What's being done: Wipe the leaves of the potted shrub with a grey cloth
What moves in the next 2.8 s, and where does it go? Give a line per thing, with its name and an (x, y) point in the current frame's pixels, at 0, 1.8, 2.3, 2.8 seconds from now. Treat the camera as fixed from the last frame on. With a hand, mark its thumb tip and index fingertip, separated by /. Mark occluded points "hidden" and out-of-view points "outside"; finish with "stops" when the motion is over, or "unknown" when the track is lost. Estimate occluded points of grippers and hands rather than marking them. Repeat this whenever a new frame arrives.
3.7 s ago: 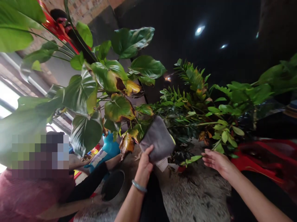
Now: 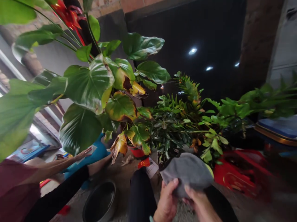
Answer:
grey cloth: (187, 174) (200, 143) (199, 152) (189, 172)
right hand: (185, 185)/(184, 185) (202, 139)/(204, 137) (203, 144)/(204, 142) (193, 160)/(193, 159)

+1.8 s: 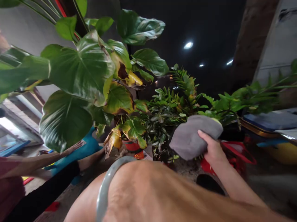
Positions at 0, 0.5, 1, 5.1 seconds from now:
grey cloth: (194, 136) (193, 144) (183, 163) (154, 136)
right hand: (196, 133)/(197, 130) (197, 137)/(198, 136) (187, 152)/(187, 151) (158, 133)/(162, 130)

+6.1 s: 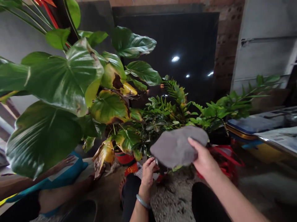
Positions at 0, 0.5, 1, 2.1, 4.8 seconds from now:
grey cloth: (179, 146) (176, 173) (180, 179) (174, 180) (154, 175)
left hand: (156, 159)/(156, 159) (158, 160)/(157, 160) (159, 161)/(157, 159) (158, 161)/(157, 159) (143, 156)/(143, 153)
right hand: (187, 140)/(186, 137) (185, 158)/(184, 158) (187, 163)/(186, 166) (180, 163)/(180, 166) (156, 166)/(157, 166)

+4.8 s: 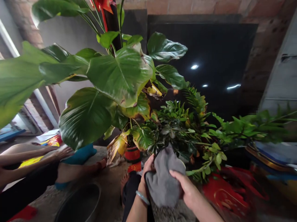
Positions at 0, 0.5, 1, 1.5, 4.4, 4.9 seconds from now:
grey cloth: (165, 177) (197, 149) (218, 140) (216, 148) (151, 144) (159, 163)
left hand: (153, 155)/(153, 153) (158, 157)/(155, 155) (160, 158)/(157, 155) (161, 158)/(157, 155) (157, 160)/(159, 160) unknown
right hand: (169, 168)/(169, 169) (200, 149)/(201, 149) (220, 142)/(224, 140) (225, 147)/(227, 143) (163, 142)/(162, 139) (167, 154)/(167, 151)

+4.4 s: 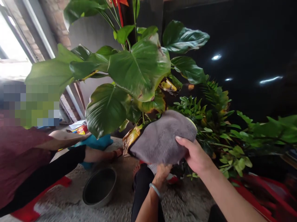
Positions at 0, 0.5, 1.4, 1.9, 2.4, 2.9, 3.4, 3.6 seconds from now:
grey cloth: (163, 139) (170, 158) (202, 191) (218, 179) (246, 140) (235, 161) (207, 170) (215, 145)
right hand: (176, 138)/(175, 135) (180, 151)/(179, 148) (209, 177)/(209, 180) (221, 178)/(222, 179) (248, 149)/(251, 145) (243, 161)/(241, 159) (218, 164)/(213, 163) (219, 152)/(220, 150)

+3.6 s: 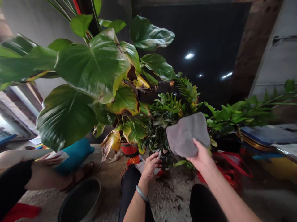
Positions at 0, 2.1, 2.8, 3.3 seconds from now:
grey cloth: (188, 135) (153, 167) (186, 129) (193, 160)
right hand: (191, 140)/(192, 139) (156, 161)/(156, 158) (194, 128)/(193, 125) (200, 153)/(199, 150)

